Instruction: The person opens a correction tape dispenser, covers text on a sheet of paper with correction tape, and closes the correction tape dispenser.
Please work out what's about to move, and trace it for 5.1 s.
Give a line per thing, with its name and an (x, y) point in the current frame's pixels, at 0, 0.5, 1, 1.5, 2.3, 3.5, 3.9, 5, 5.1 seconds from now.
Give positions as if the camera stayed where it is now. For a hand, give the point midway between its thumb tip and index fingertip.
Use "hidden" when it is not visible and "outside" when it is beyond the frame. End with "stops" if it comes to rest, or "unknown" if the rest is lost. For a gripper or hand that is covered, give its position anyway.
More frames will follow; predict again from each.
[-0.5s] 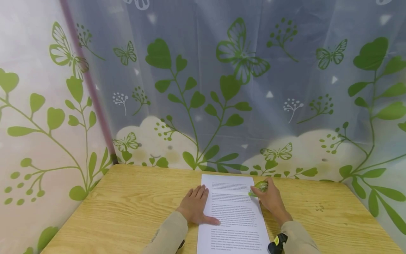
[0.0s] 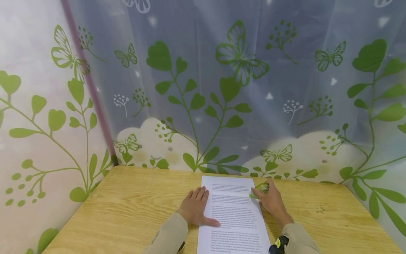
green correction tape dispenser: (261, 188) (270, 188) (240, 186) (224, 188) (223, 188) (224, 187) (226, 187) (231, 187) (232, 187)
right hand: (254, 183) (267, 179) (237, 178) (221, 181) (220, 182) (220, 183) (221, 183) (227, 183) (227, 183)

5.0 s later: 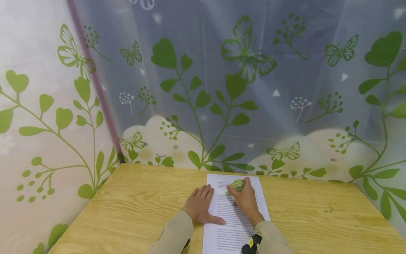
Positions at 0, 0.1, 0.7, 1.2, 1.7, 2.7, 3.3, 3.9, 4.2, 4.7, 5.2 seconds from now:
green correction tape dispenser: (237, 186) (237, 186) (241, 186) (244, 187) (247, 188) (254, 187) (257, 188) (264, 188) (268, 189) (263, 188) (260, 188)
right hand: (232, 182) (232, 182) (235, 182) (239, 183) (241, 183) (248, 183) (250, 184) (258, 184) (261, 184) (255, 183) (253, 182)

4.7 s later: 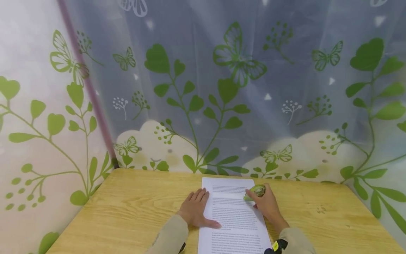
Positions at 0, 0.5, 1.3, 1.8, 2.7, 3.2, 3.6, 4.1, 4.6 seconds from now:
green correction tape dispenser: (257, 190) (254, 190) (255, 189) (258, 189) (262, 190) (267, 190) (247, 184) (225, 189) (223, 189)
right hand: (249, 185) (248, 185) (248, 184) (251, 185) (255, 186) (261, 182) (241, 177) (220, 184) (219, 185)

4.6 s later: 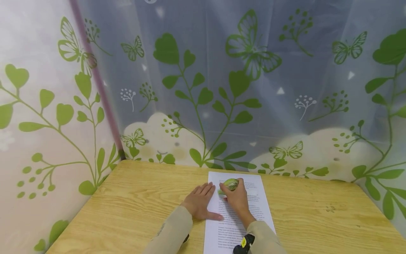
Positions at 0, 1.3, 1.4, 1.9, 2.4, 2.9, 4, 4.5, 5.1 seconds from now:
green correction tape dispenser: (230, 185) (232, 185) (233, 185) (236, 186) (238, 186) (242, 187) (247, 187) (251, 187) (255, 188)
right hand: (225, 180) (228, 181) (228, 181) (231, 181) (233, 182) (236, 182) (241, 184) (245, 184) (249, 184)

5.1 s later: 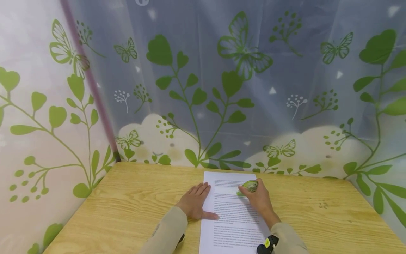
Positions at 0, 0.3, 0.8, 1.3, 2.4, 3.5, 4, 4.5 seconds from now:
green correction tape dispenser: (249, 186) (251, 186) (254, 187) (256, 187) (264, 187) stops
right hand: (243, 183) (245, 183) (247, 183) (249, 183) (256, 183) stops

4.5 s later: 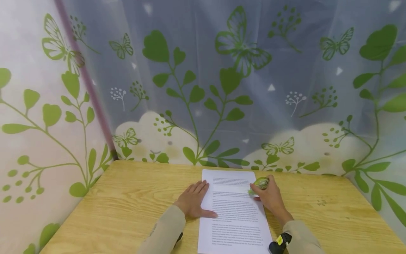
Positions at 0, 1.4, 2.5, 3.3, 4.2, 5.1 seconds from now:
green correction tape dispenser: (261, 183) (262, 184) (248, 181) (245, 183) (244, 187) (243, 195)
left hand: (212, 195) (214, 186) (219, 180) (236, 189) (231, 193) (227, 195)
right hand: (253, 180) (263, 176) (250, 175) (247, 177) (246, 180) (244, 188)

